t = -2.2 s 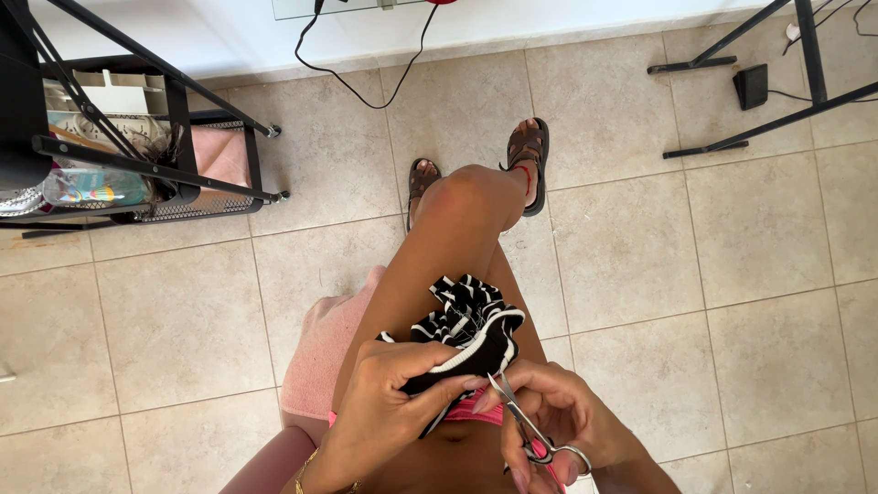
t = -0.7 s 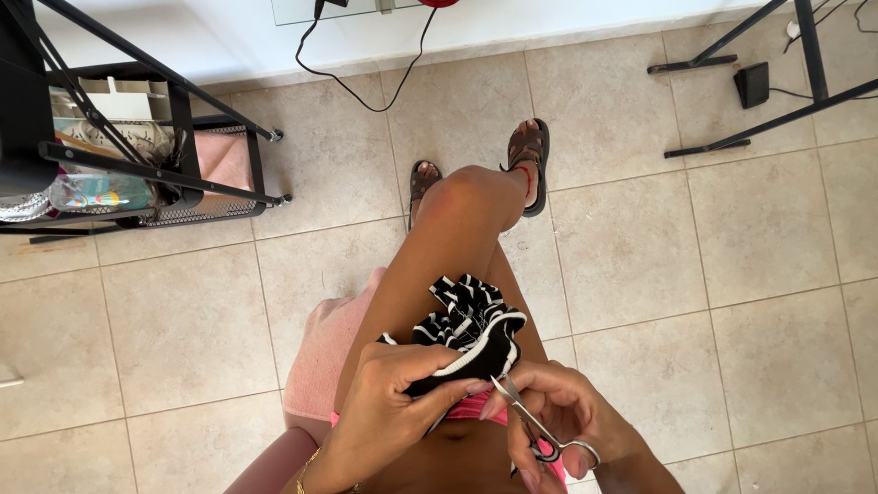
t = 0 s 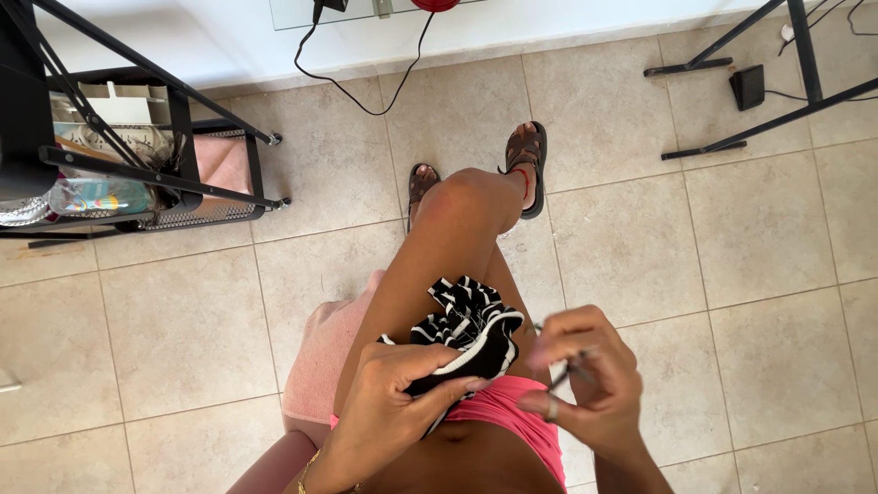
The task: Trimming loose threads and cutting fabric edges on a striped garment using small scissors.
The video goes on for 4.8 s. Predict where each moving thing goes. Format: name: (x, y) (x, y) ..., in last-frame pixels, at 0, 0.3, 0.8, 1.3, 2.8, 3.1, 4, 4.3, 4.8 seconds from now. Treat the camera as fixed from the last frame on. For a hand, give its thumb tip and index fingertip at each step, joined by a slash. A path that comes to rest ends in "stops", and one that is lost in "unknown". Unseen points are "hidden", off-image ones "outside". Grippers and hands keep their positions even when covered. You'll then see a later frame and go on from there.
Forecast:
black and white striped garment: (464, 338) (464, 336) (463, 340) (458, 335) (464, 354) (459, 359) (460, 366) (460, 359) (457, 352)
small metal scissors: (562, 373) (546, 362) (549, 379) (536, 340) (573, 311) (554, 345) (537, 308) (560, 304) (547, 312)
left hand: (485, 378)/(465, 392) (483, 369)/(465, 382) (486, 370)/(482, 366) (496, 364)/(470, 376) (457, 333)/(440, 371) (459, 326)/(414, 372) (465, 331)/(416, 375) (451, 332)/(417, 374) (422, 323)/(434, 323)
right hand: (516, 392)/(536, 360) (500, 377)/(514, 350) (492, 358)/(498, 353) (505, 314)/(512, 306) (521, 308)/(532, 302) (488, 352)/(493, 329) (493, 312)/(479, 263) (508, 314)/(515, 296) (507, 301)/(503, 301)

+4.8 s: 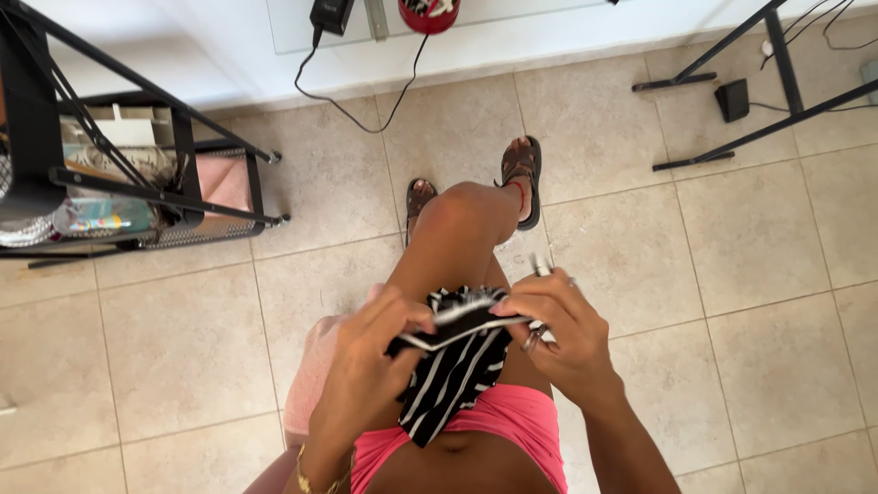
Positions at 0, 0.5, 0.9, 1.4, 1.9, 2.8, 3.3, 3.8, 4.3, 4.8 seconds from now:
black and white striped garment: (456, 357) (428, 335) (436, 332) (441, 323) (438, 310) stops
small metal scissors: (540, 316) (484, 321) (483, 328) (496, 325) (465, 366) (456, 330) (430, 329) (419, 330) (435, 325) (440, 325)
left hand: (421, 330)/(432, 329) (377, 320)/(405, 295) (441, 296)/(447, 291) (429, 285)/(429, 288) (415, 286)/(417, 286) (427, 299)/(425, 300) (411, 295)/(412, 297) (404, 296)/(410, 299) (405, 299)/(410, 309) (407, 301)/(412, 313)
right hand: (502, 306)/(498, 306) (460, 309)/(457, 319) (465, 312)/(463, 313) (475, 306)/(470, 310) (480, 377)/(438, 379) (442, 348)/(438, 357) (426, 339)/(407, 360) (422, 335)/(399, 373) (433, 336)/(411, 359) (434, 341)/(421, 362)

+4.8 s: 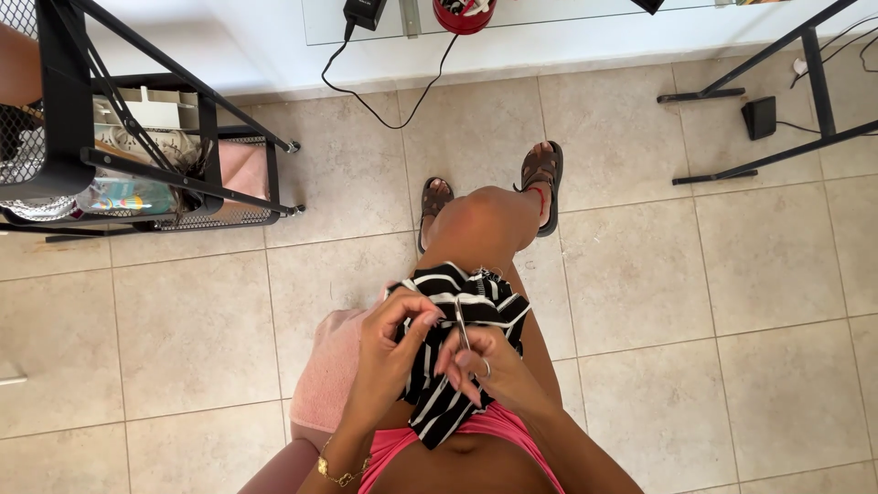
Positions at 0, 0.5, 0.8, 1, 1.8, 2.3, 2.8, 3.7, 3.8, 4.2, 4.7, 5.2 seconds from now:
black and white striped garment: (460, 316) (447, 330) (452, 344) (468, 352) (479, 353) (464, 357) (472, 349) (488, 380) (485, 368) (485, 422) (453, 340) (448, 327)
small metal scissors: (464, 335) (498, 318) (507, 343) (531, 365) (533, 294) (530, 311) (539, 313) (537, 327) (561, 337) (800, 425) (518, 325) (534, 352)
left hand: (431, 309)/(436, 322) (447, 336)/(465, 352) (457, 308)/(449, 262) (466, 304)/(480, 266) (485, 308)/(484, 283) (457, 289)/(463, 288) (456, 295)/(457, 296) (491, 348)/(498, 347) (496, 373)/(488, 332) (393, 451)/(375, 446) (457, 339)/(461, 341) (462, 326)/(489, 326)
right hand: (458, 352)/(441, 371) (469, 325)/(482, 306) (494, 330)/(494, 330) (493, 372)/(508, 350) (490, 292)/(506, 271) (491, 304)/(506, 284) (496, 307)/(516, 290) (495, 359)/(491, 308) (506, 368)/(506, 324) (728, 397)/(753, 387) (506, 314)/(493, 325) (483, 379)/(500, 376)

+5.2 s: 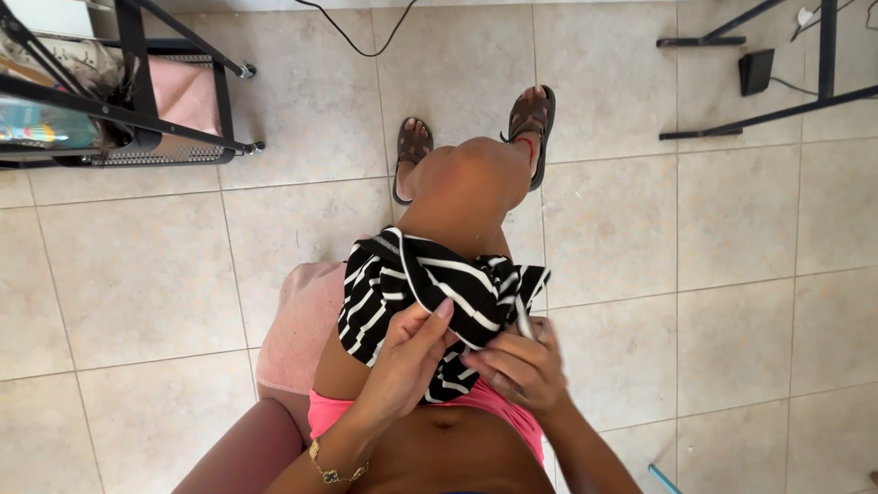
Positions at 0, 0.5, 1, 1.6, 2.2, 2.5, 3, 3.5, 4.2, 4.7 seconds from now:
black and white striped garment: (432, 302) (431, 306) (437, 313) (443, 310) (450, 328) (458, 333) (458, 330) (460, 331) (455, 339) (461, 325)
small metal scissors: (524, 329) (544, 318) (552, 332) (563, 335) (587, 343) (610, 387) (624, 370) (582, 331) (563, 366) (554, 370)
left hand: (448, 304)/(479, 305) (458, 334)/(481, 329) (467, 362)/(470, 351) (458, 313)/(466, 294) (492, 357)/(483, 367) (504, 343)/(439, 364) (488, 334)/(431, 362) (501, 332)/(442, 358) (502, 351)/(488, 362) (449, 260)/(455, 278)
right hand: (467, 355)/(486, 356) (491, 327)/(508, 289) (499, 329)/(512, 306) (517, 329)/(522, 302) (538, 345)/(544, 339) (632, 408)/(546, 375) (557, 341)/(586, 374) (536, 340)/(528, 285) (504, 337)/(508, 336) (482, 356)/(515, 338)

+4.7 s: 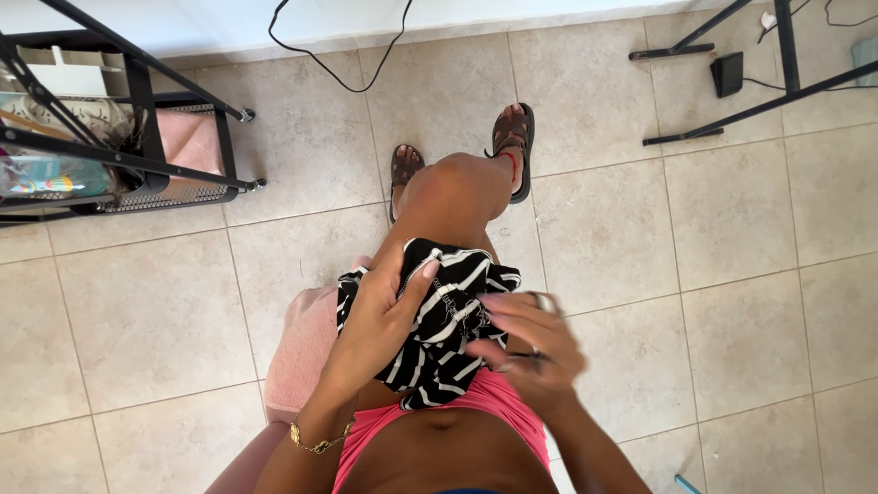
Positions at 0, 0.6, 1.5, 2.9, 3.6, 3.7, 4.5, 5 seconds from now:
black and white striped garment: (442, 318) (447, 317) (461, 320) (426, 287) (409, 310) (413, 310) stops
small metal scissors: (532, 354) (564, 327) (557, 300) (523, 305) (519, 313) (529, 312) (566, 330) (536, 353)
left hand: (425, 259)/(433, 276) (429, 278)/(432, 288) (472, 324)/(465, 340) (472, 295)/(449, 315) (475, 337)/(490, 362) (485, 342)/(495, 334) (463, 318)/(456, 319) (494, 321)/(445, 357)
right hand: (467, 349)/(492, 325) (501, 303)/(527, 294) (523, 318)/(503, 244) (488, 304)/(484, 309) (500, 285)/(500, 289) (512, 281)/(512, 286) (532, 305)/(531, 304) (509, 317)/(506, 319)

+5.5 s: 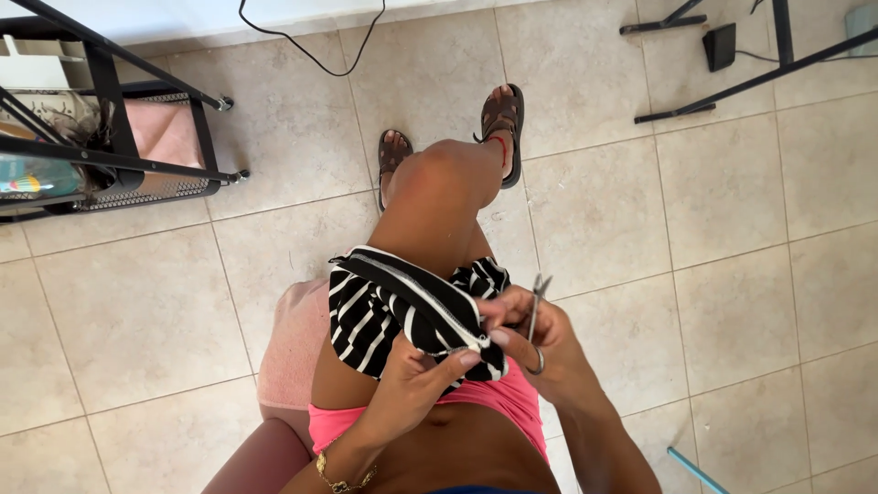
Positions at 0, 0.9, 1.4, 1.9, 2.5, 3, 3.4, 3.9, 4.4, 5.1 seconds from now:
small metal scissors: (534, 316) (504, 398) (506, 400) (505, 399) (541, 359) (560, 338) (534, 327) (507, 379) (511, 382) (518, 379)
left hand: (481, 346)/(498, 319) (462, 349)/(487, 345) (468, 357)/(466, 377) (472, 360)/(459, 393) (468, 353)/(425, 385) (469, 349)/(412, 384) (470, 343)/(460, 356) (464, 349)/(455, 317) (470, 351)/(464, 317) (476, 359)/(468, 347)
right hand: (492, 334)/(483, 317) (503, 481)/(474, 413) (506, 472)/(469, 412) (480, 457)/(479, 407) (479, 362)/(493, 344) (505, 324)/(507, 333) (486, 329)/(490, 335) (464, 425)/(497, 363) (471, 420)/(494, 359) (492, 431)/(499, 399)

